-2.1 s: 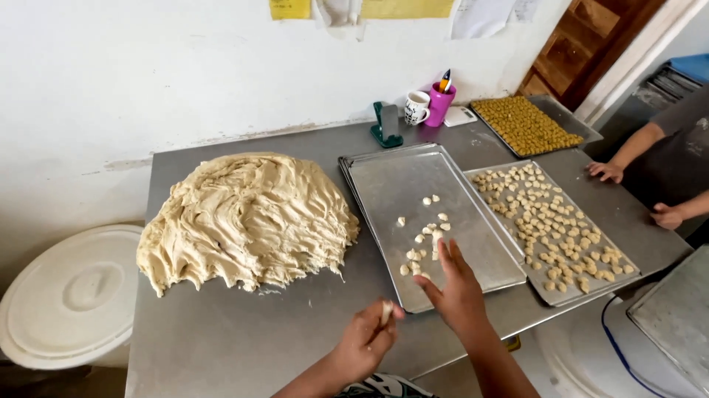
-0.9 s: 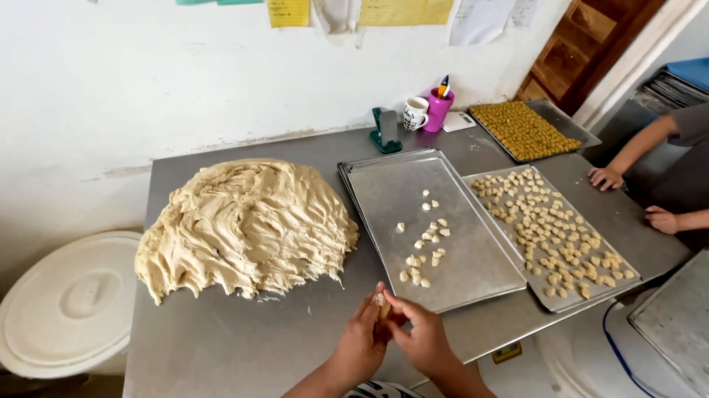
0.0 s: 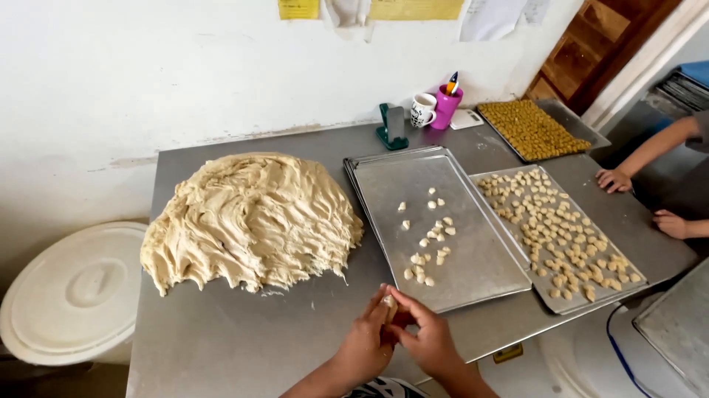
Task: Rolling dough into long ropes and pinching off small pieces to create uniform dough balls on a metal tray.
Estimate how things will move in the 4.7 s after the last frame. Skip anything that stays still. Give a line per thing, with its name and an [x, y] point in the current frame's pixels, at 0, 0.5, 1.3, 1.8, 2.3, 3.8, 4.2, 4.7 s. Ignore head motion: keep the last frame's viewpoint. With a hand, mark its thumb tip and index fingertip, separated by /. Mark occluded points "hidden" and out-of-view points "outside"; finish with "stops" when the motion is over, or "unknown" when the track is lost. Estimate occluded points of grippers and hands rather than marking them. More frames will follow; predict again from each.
short strip of dough: [389, 306] [414, 361] [402, 325] [388, 324] [397, 326] hidden hidden hidden
left hand: [387, 333]/[398, 305] [410, 364]/[414, 380] [393, 331]/[398, 339] [392, 330]/[395, 334] [391, 336]/[390, 342] [310, 313]/[304, 303] [207, 243]/[177, 229] [213, 303]/[203, 290]
right hand: [391, 328]/[392, 288] [407, 305]/[397, 289] [393, 320]/[408, 336] [412, 288]/[422, 261] [386, 327]/[407, 332] [446, 288]/[456, 275] [390, 344]/[387, 342] [390, 335]/[392, 332]

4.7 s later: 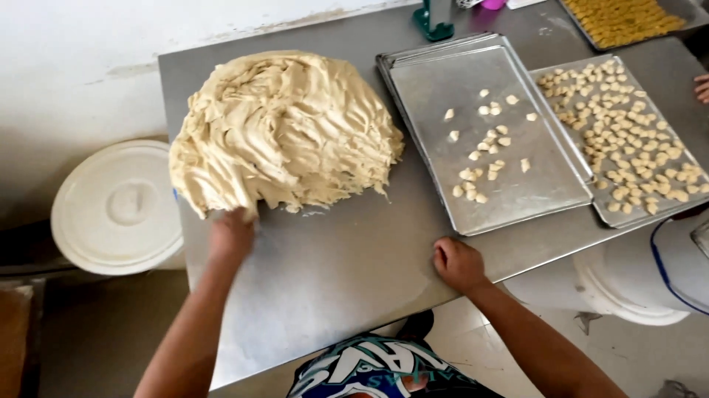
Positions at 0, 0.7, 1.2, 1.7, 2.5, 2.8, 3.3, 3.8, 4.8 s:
long dough rope: [241, 216] [319, 235] [320, 285] [320, 287] [312, 268] [315, 277] [318, 250] [321, 287] [362, 270]
left hand: [255, 223]/[242, 211] [352, 197]/[335, 168] [348, 275]/[333, 242] [335, 324]/[318, 286] [300, 267]/[268, 245] [288, 318]/[261, 285] [255, 240]/[225, 219] [263, 307]/[251, 273] [302, 270]/[298, 268]
right hand: [437, 251]/[439, 248] [439, 251]/[441, 249] [439, 248]/[440, 248] [409, 263]/[409, 255] [321, 248]/[340, 208] [358, 295]/[366, 250] [371, 198]/[397, 172] [378, 216]/[394, 181] [483, 265]/[495, 254]

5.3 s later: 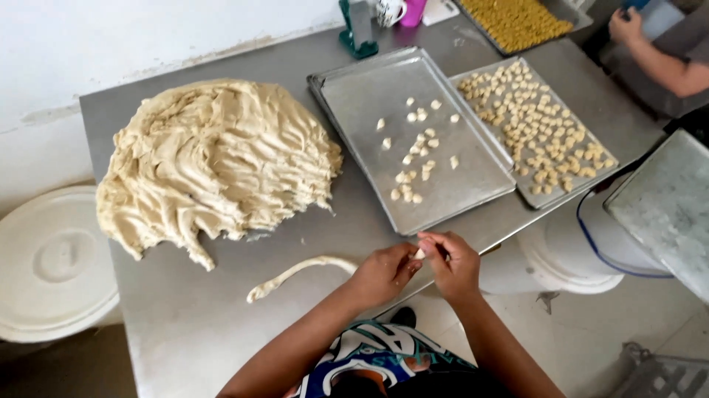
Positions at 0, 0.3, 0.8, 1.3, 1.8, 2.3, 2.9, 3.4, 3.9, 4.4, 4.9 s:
long dough rope: [332, 262] [349, 257] [335, 258] [322, 260] [319, 260] [319, 261] [315, 265] [319, 273] [324, 268] [321, 281] [318, 277]
left hand: [418, 264]/[418, 251] [442, 243]/[437, 257] [405, 255]/[407, 239] [413, 259]/[414, 268] [390, 253]/[386, 242] [404, 258]/[397, 270] [388, 247]/[389, 245] [403, 262]/[407, 274] [386, 249]/[391, 245] [398, 256]/[409, 254] [397, 248]/[398, 255]
right hand: [419, 242]/[419, 234] [444, 233]/[453, 251] [432, 221]/[427, 203] [410, 246]/[415, 261] [393, 240]/[393, 214] [402, 235]/[408, 255] [391, 237]/[386, 225] [413, 220]/[412, 220] [399, 230]/[390, 226] [419, 211]/[435, 222] [390, 243]/[394, 243]

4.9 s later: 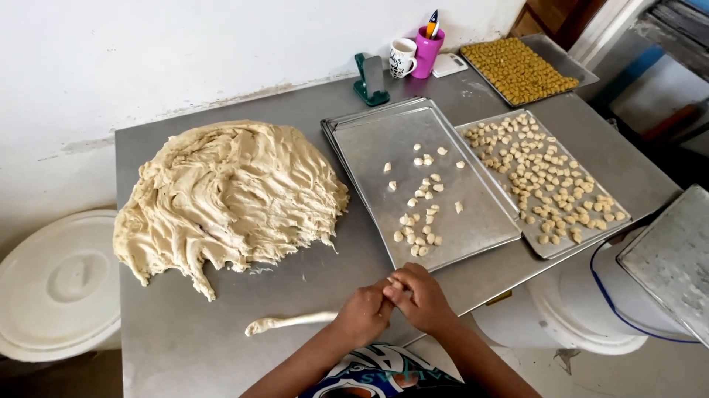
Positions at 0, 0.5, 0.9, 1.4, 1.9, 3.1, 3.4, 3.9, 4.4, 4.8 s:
long dough rope: [314, 317] [312, 311] [307, 308] [307, 327] [294, 338] [389, 302] [368, 287] [379, 285] [373, 281] [377, 272]
left hand: [394, 293]/[396, 300] [380, 287]/[389, 281] [381, 287]/[388, 286] [382, 295]/[391, 282] [387, 292]/[388, 304] [386, 303]/[387, 316] [379, 283]/[380, 299] [381, 281]/[382, 291] [378, 289]/[383, 286] [376, 289]/[383, 275]
right hand: [388, 288]/[392, 287] [394, 260]/[401, 229] [387, 278]/[385, 271] [389, 263]/[401, 229] [383, 283]/[403, 294] [388, 274]/[402, 292] [391, 271]/[387, 279] [379, 296]/[371, 276] [406, 261]/[415, 277] [379, 280]/[375, 263]

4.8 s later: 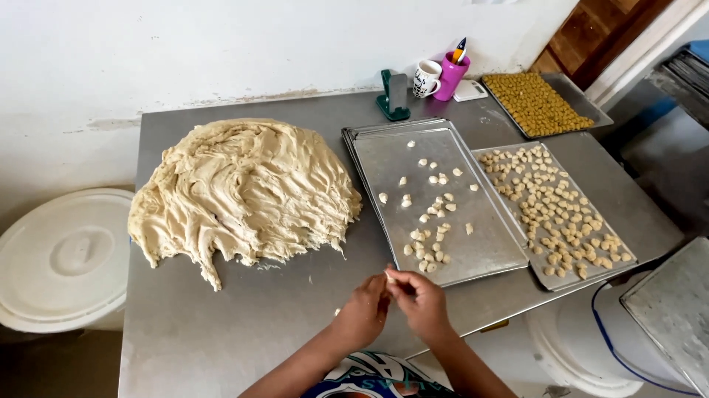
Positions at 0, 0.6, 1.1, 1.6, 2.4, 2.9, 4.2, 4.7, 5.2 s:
long dough rope: [389, 281] [394, 296] [394, 283] [391, 309] [405, 320] [387, 279] [379, 290] [398, 305] [379, 291]
left hand: [386, 298]/[394, 284] [396, 301]/[397, 312] [387, 292]/[390, 295] [399, 306]/[395, 322] [406, 323]/[401, 337] [387, 301]/[390, 258] [383, 301]/[389, 268] [403, 314]/[401, 320] [384, 301]/[387, 269]
right hand: [390, 289]/[388, 272] [403, 284]/[404, 291] [404, 279]/[396, 270] [405, 285]/[431, 299] [398, 274]/[409, 292] [385, 295]/[393, 259] [402, 276]/[408, 248] [402, 291]/[415, 309] [399, 287]/[405, 258]

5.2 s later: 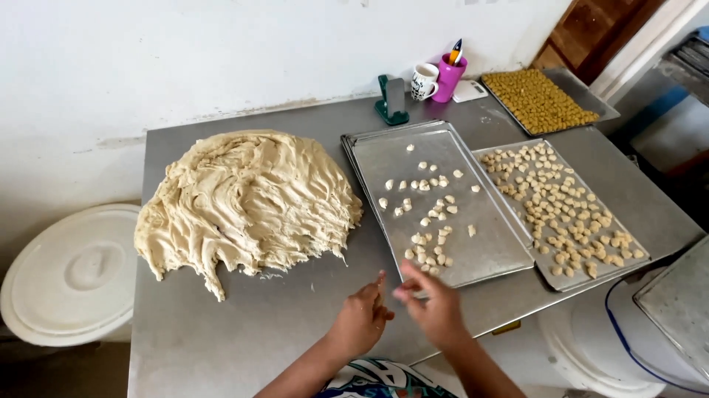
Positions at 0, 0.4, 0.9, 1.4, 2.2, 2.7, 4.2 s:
long dough rope: [378, 298] [395, 306] [388, 294] [395, 304] hidden hidden hidden
handful of dough: hidden hidden hidden hidden hidden [190, 239] [350, 335]
left hand: [383, 308]/[385, 276] [399, 314]/[399, 321] [388, 302]/[398, 286] [388, 317]/[395, 322] [344, 276]/[341, 279] [203, 231]/[191, 225] [348, 356]/[351, 347]
right hand: [398, 294]/[403, 264] [392, 303]/[410, 314] [411, 270]/[416, 251] [386, 304]/[397, 307] [390, 315]/[387, 301] [393, 330]/[394, 330] [336, 346]/[348, 339]

